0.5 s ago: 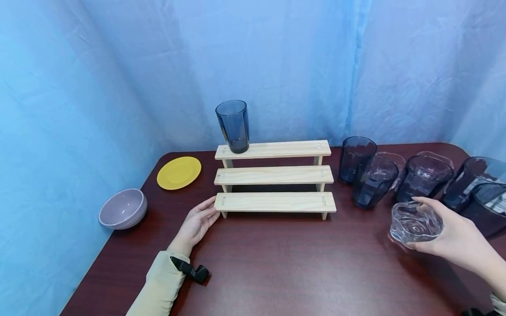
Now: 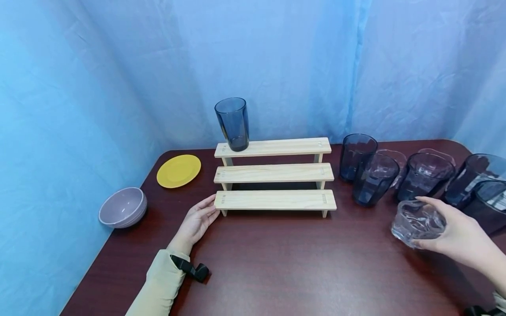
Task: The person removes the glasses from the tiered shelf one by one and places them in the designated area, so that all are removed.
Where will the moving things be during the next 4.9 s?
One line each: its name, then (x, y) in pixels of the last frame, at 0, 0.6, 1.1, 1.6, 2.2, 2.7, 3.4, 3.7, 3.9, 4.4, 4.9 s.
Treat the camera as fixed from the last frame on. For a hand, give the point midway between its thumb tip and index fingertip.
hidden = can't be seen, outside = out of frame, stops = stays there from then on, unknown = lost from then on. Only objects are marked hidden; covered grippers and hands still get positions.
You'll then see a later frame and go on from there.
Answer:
right hand: (418, 220) (416, 216) (420, 215) (417, 210) (399, 191) (374, 182) (338, 167) (319, 162) (306, 156) (285, 133) (267, 122)

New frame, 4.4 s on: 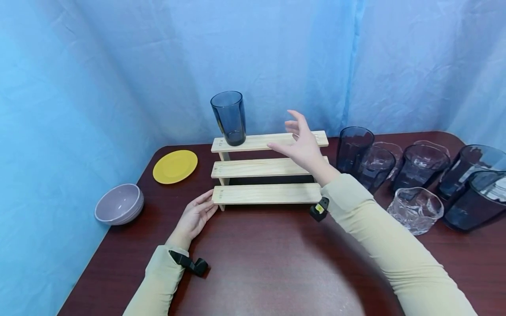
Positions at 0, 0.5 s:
right hand: (282, 127) (264, 116)

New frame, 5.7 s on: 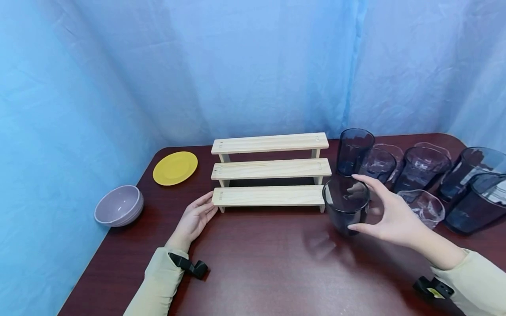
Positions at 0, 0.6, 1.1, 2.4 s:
tall smoky blue glass: (345, 204) (360, 208) (372, 206) (383, 203)
right hand: (353, 199) (368, 204) (377, 203) (389, 198)

